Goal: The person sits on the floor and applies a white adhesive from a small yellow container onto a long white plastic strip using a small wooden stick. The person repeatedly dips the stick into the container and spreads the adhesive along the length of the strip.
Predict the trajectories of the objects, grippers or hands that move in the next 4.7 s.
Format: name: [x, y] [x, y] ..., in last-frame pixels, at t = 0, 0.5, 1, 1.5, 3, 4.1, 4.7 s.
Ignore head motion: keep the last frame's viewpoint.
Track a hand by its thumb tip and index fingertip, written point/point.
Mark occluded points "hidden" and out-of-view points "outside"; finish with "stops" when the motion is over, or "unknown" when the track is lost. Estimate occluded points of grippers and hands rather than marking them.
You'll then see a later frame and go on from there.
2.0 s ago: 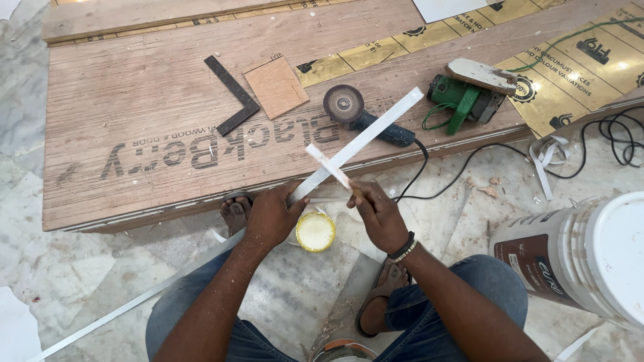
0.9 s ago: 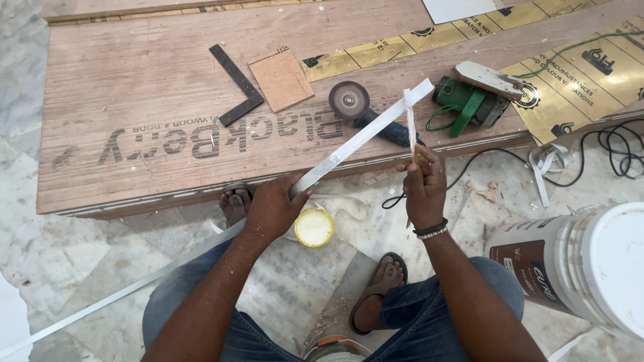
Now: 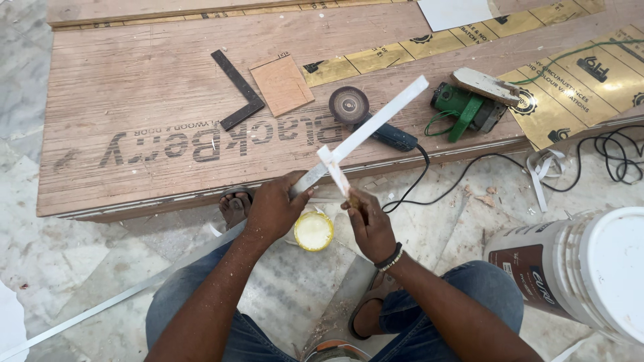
long white plastic strip: [307, 180] [337, 175] [343, 177] [322, 183] [317, 176] [307, 172] [312, 173]
small glue applicator stick: [338, 177] [318, 185] [308, 183] [339, 163] [395, 140] [376, 154] [363, 152]
left hand: [312, 193]/[307, 173] [322, 199]/[314, 193] [322, 202]/[311, 198] [320, 199]/[311, 183] [315, 193]/[307, 182] [308, 187]/[302, 172] [315, 189]/[306, 177]
right hand: [352, 209]/[353, 188] [336, 221]/[337, 196] [331, 214]/[329, 187] [354, 197]/[356, 173] [393, 182]/[399, 161] [378, 194]/[383, 174] [370, 190]/[374, 169]

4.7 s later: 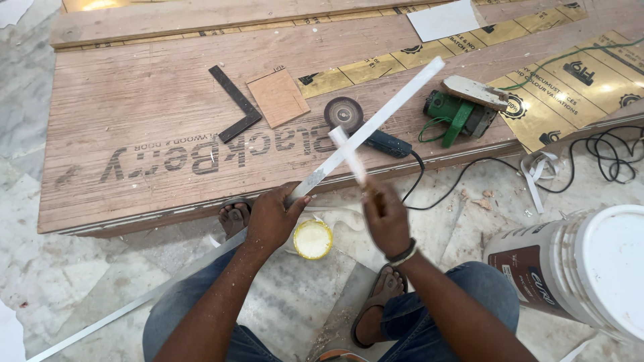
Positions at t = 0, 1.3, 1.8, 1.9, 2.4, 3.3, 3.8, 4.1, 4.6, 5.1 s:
long white plastic strip: [306, 185] [312, 185] [302, 186] [304, 185] [329, 182] [314, 201] [291, 197] [295, 200] [216, 252] [213, 252]
small glue applicator stick: [354, 163] [341, 167] [330, 189] [337, 181] [314, 180] [341, 154] [382, 215] [375, 218] [333, 261] [328, 263]
left hand: [309, 200]/[301, 189] [312, 202]/[304, 195] [309, 198]/[301, 180] [310, 197]/[302, 180] [314, 204]/[309, 181] [309, 222]/[301, 200] [289, 218]/[281, 203] [288, 219]/[283, 204] [286, 224]/[279, 217] [285, 222]/[280, 211]
right hand: [363, 199]/[366, 179] [355, 201]/[356, 179] [346, 218]/[349, 199] [352, 213]/[355, 194] [333, 215]/[336, 194] [346, 198]/[351, 178] [386, 245]/[391, 227] [380, 248]/[382, 237] [329, 265]/[332, 256] [316, 256]/[315, 251]

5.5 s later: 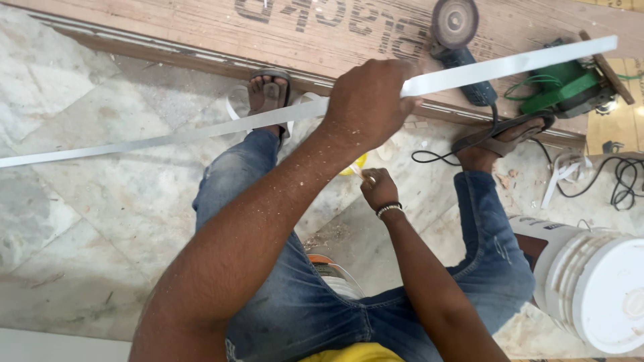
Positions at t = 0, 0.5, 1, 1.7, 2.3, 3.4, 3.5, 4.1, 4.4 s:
long white plastic strip: [302, 111] [304, 108] [306, 112] [423, 75] [443, 78] [436, 71] [432, 71] [432, 61] [315, 109]
small glue applicator stick: [359, 172] [362, 172] [365, 172] [385, 166] [474, 143] [484, 112] [481, 110] [494, 72] [464, 92]
left hand: [419, 101]/[408, 84] [425, 99]/[411, 84] [429, 98]/[422, 78] [426, 94]/[421, 70] [438, 100]/[432, 70] [426, 96]/[421, 71] [423, 95]/[414, 71] [425, 84]/[417, 53] [421, 88]/[416, 59]
right hand: [366, 180]/[364, 173] [339, 156]/[342, 145] [374, 186]/[376, 180] [391, 184]/[387, 180] [474, 169]/[456, 155] [495, 120]/[460, 126] [496, 121]/[459, 120] [485, 120]/[517, 90] [463, 138]/[475, 115]

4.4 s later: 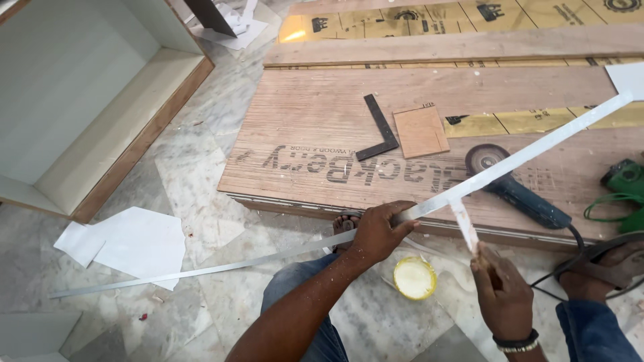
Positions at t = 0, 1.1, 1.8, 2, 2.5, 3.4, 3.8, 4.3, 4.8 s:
long white plastic strip: [340, 238] [437, 219] [435, 224] [436, 225] [437, 224] [438, 232] [429, 231] stops
small glue applicator stick: [467, 227] [481, 240] [550, 232] [550, 229] [508, 224] [500, 234] [469, 235] [517, 252] [456, 229]
left hand: [417, 224]/[413, 206] [431, 237]/[425, 212] [431, 240]/[424, 218] [433, 242]/[427, 219] [432, 243]/[425, 219] [437, 247]/[434, 224] [435, 245]/[433, 222] [434, 245]/[433, 224] [437, 250]/[434, 226]
right hand: [475, 266]/[484, 246] [489, 273]/[483, 259] [550, 267]/[550, 255] [554, 261]/[553, 250] [508, 263]/[512, 249] [507, 273]/[510, 261] [462, 279]/[474, 267] [512, 294]/[519, 283] [455, 274]/[465, 261]

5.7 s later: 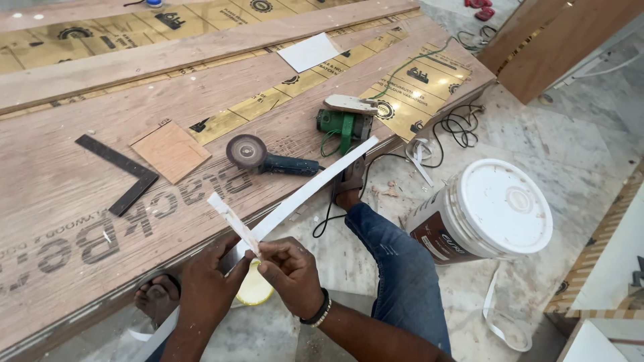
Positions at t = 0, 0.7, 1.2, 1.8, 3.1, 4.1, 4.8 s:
long white plastic strip: [264, 227] [251, 227] [253, 231] [254, 225] [256, 220] [257, 220] [263, 212]
small glue applicator stick: [238, 227] [304, 138] [320, 170] [305, 194] [296, 171] [309, 171] [304, 211]
left hand: [253, 255]/[238, 233] [252, 246]/[242, 236] [255, 245]/[244, 245] [255, 240]/[243, 243] [254, 239]/[242, 245] [257, 237]/[245, 242] [261, 230]/[251, 232]
right hand: [263, 263]/[264, 248] [311, 167]/[313, 159] [330, 184]/[328, 181] [312, 219]/[312, 212] [296, 195]/[297, 187] [319, 187]/[317, 184] [317, 234]/[317, 226]

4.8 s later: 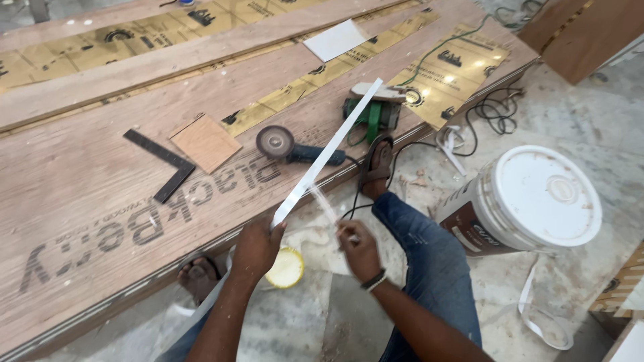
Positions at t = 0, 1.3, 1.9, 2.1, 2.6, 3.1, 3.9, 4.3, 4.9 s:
long white plastic strip: [286, 207] [288, 219] [274, 219] [263, 218] [288, 218] [303, 219] [297, 215] [294, 214] [276, 237]
small glue applicator stick: [326, 207] [330, 208] [297, 204] [285, 212] [241, 230] [280, 223] [333, 213] [352, 215] [325, 258]
left hand: [284, 224]/[274, 226] [289, 237]/[279, 231] [252, 244]/[243, 228] [281, 233]/[273, 218] [309, 234]/[299, 220] [300, 240]/[290, 227] unknown
right hand: [339, 229]/[339, 221] [340, 228]/[339, 218] [312, 229]/[312, 222] [308, 227]/[308, 218] [371, 166]/[382, 146] [361, 187]/[368, 171] [349, 214]/[348, 210] [361, 234]/[360, 230] [335, 266]/[332, 265]

